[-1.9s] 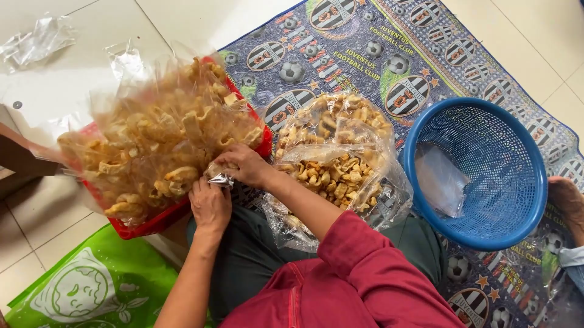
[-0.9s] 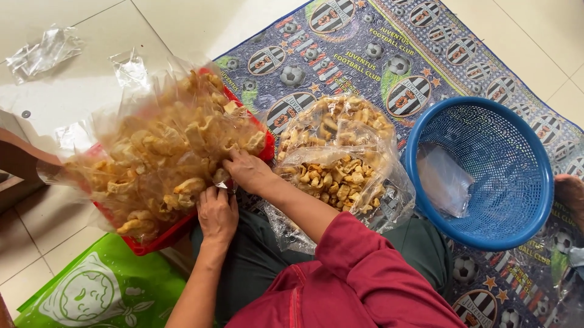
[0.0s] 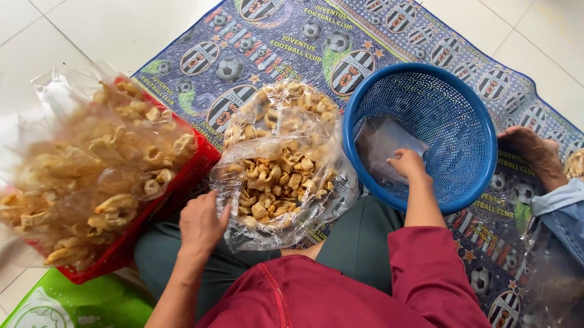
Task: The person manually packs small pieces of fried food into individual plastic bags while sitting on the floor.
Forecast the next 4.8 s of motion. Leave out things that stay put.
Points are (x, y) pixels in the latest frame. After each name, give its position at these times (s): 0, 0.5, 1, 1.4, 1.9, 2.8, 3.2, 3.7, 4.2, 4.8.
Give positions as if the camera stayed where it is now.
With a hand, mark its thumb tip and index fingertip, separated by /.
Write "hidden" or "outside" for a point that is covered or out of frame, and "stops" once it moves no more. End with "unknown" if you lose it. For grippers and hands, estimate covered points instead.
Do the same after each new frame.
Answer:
small clear plastic bag: hidden hidden hidden hidden (398, 140) (402, 120) (400, 132) (411, 128) (404, 116) (353, 132)
left hand: (230, 208)/(216, 192) (259, 216)/(252, 199) (264, 210)/(256, 196) (261, 210)/(254, 195) (258, 210)/(251, 196) (262, 216)/(256, 202) (283, 215)/(279, 203) (271, 216)/(269, 206) (324, 191)/(320, 180) (321, 162)/(326, 157)
right hand: (388, 162)/(395, 155) (361, 161)/(372, 140) (366, 154)/(370, 143) (368, 158)/(378, 150) (391, 153)/(392, 152) (418, 138)/(418, 136) (418, 142)/(418, 145) (422, 143)/(425, 139) (400, 148)/(407, 141) (367, 172)/(369, 168)

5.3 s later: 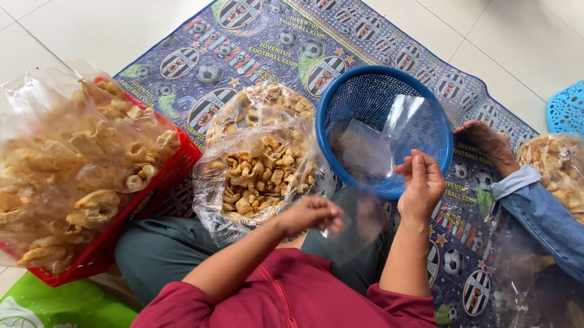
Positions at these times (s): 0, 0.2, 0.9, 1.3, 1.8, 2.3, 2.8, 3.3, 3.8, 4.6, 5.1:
small clear plastic bag: (415, 123) (400, 129) (308, 170) (287, 183) (298, 218) (281, 213) (280, 214) (280, 216) (280, 215) (244, 199) (226, 189)
small clear plastic bag: (354, 223) (352, 249) (325, 212) stops
left hand: (339, 212)/(343, 214) (334, 241)/(333, 234) (289, 172)/(290, 162) (268, 178)/(265, 191) (274, 179)/(279, 194) (270, 184)/(269, 200) (266, 186)/(268, 208) (263, 183)/(266, 206) (261, 183)/(268, 201) (249, 164)/(262, 161) (263, 176)/(274, 178)
right hand: (419, 158)/(416, 153) (405, 163)/(412, 154) (325, 184)/(322, 181) (304, 192)/(302, 193) (298, 174)/(279, 169) (276, 183)/(266, 180) (270, 187)/(270, 189) (265, 182)/(262, 184) (264, 181)/(268, 188) (266, 189)/(261, 180) (266, 201)/(249, 189)

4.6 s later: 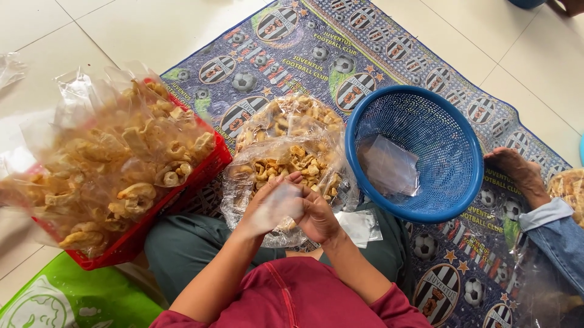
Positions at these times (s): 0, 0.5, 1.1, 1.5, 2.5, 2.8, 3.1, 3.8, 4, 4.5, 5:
small clear plastic bag: (274, 208) (260, 196) (260, 168) (274, 179) (267, 205) (261, 196) (249, 193) (254, 191) (258, 191) (271, 196) (272, 195)
large pale fried snack piece: hidden hidden hidden hidden hidden hidden hidden (308, 179) (309, 191) (284, 198) (283, 197)
left hand: (282, 174)/(294, 172) (295, 187)/(306, 190) (259, 173)/(260, 156) (265, 176)/(265, 168) (246, 181)/(245, 178) (229, 178)/(228, 179) (216, 178)/(216, 179) (220, 178)/(221, 180) (226, 178)/(227, 180) (239, 177)/(241, 179) (239, 176)/(237, 175)
right hand: (296, 199)/(291, 190) (298, 212)/(282, 198) (299, 202)/(284, 182) (287, 207)/(283, 190) (279, 224)/(280, 195) (301, 182)/(297, 179) (274, 164)/(293, 153) (304, 189)/(321, 165) (308, 208)/(327, 175) (290, 212)/(302, 185) (301, 202)/(301, 191)

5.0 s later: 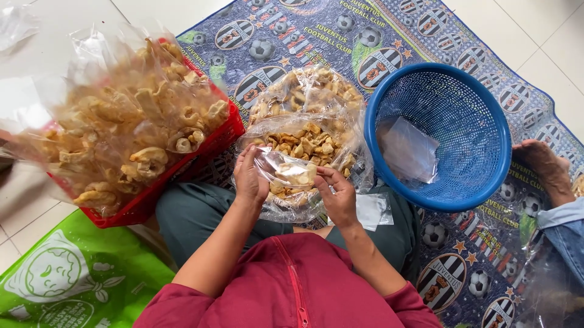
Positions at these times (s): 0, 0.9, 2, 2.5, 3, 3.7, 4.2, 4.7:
small clear plastic bag: (286, 169) (293, 171) (297, 156) (284, 152) (260, 148) (262, 147) (262, 150) (284, 163)
large pale fried snack piece: (297, 172) (301, 173) (291, 155) (271, 153) (247, 150) (251, 149) (250, 152) (268, 164)
left hand: (253, 147)/(251, 146) (290, 158)/(260, 138) (287, 161)/(278, 151) (270, 158)/(262, 150) (249, 157)/(236, 150) (251, 156)/(240, 148) (251, 158)/(240, 149) (267, 169)/(259, 160)
right hand: (315, 178)/(316, 167) (326, 174)/(316, 168) (312, 159)/(319, 160) (309, 150)/(309, 153) (287, 176)/(291, 172) (289, 181)/(290, 174) (311, 169)/(309, 162) (316, 158)/(320, 152)

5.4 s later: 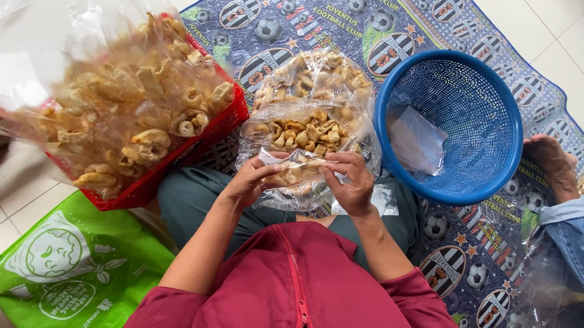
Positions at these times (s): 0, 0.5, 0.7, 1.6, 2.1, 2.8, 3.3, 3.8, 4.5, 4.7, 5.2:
small clear plastic bag: (296, 168) (298, 171) (298, 172) (305, 173) (304, 174) (302, 191) (302, 183) (295, 191) (300, 197) stops
left hand: (282, 167)/(287, 154) (294, 168)/(293, 152) (296, 171)/(294, 155) (302, 183)/(300, 162) (299, 173)/(301, 161) (305, 205)/(307, 187) (296, 192)/(296, 181) (300, 197)/(290, 196) (307, 204)/(288, 200) (307, 204)/(292, 200) (304, 183)/(301, 184)
right hand: (319, 166)/(326, 169) (321, 168)/(329, 169) (317, 167)/(319, 168) (319, 169)/(320, 161) (312, 173)/(317, 165) (310, 176)/(311, 176) (307, 184)/(313, 187) (302, 194)/(299, 181) (296, 196)/(293, 189) (296, 200)/(298, 190) (298, 180)/(299, 184)

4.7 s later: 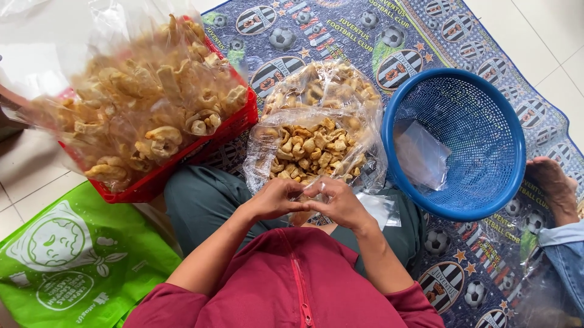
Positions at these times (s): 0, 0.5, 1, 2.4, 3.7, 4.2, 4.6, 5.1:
small clear plastic bag: (306, 202) (307, 199) (199, 110) (201, 112) (203, 113) (211, 108) stops
small clear plastic bag: (375, 210) (375, 210) (375, 210) (375, 210) (375, 210) (374, 213) (365, 211) (375, 223)
left hand: (312, 209)/(297, 204) (310, 188)/(307, 190) (187, 104)/(191, 106) (184, 102)/(186, 102) (200, 108)/(150, 84) (224, 122)/(206, 113) (249, 142)/(242, 134) (270, 154)/(267, 149)
right hand: (301, 205)/(304, 195) (304, 185)/(305, 189) (349, 158)/(345, 152) (335, 170)/(332, 167) (363, 215)/(377, 192) (360, 218)/(374, 195) (351, 218)/(363, 190) (359, 205)/(355, 195)

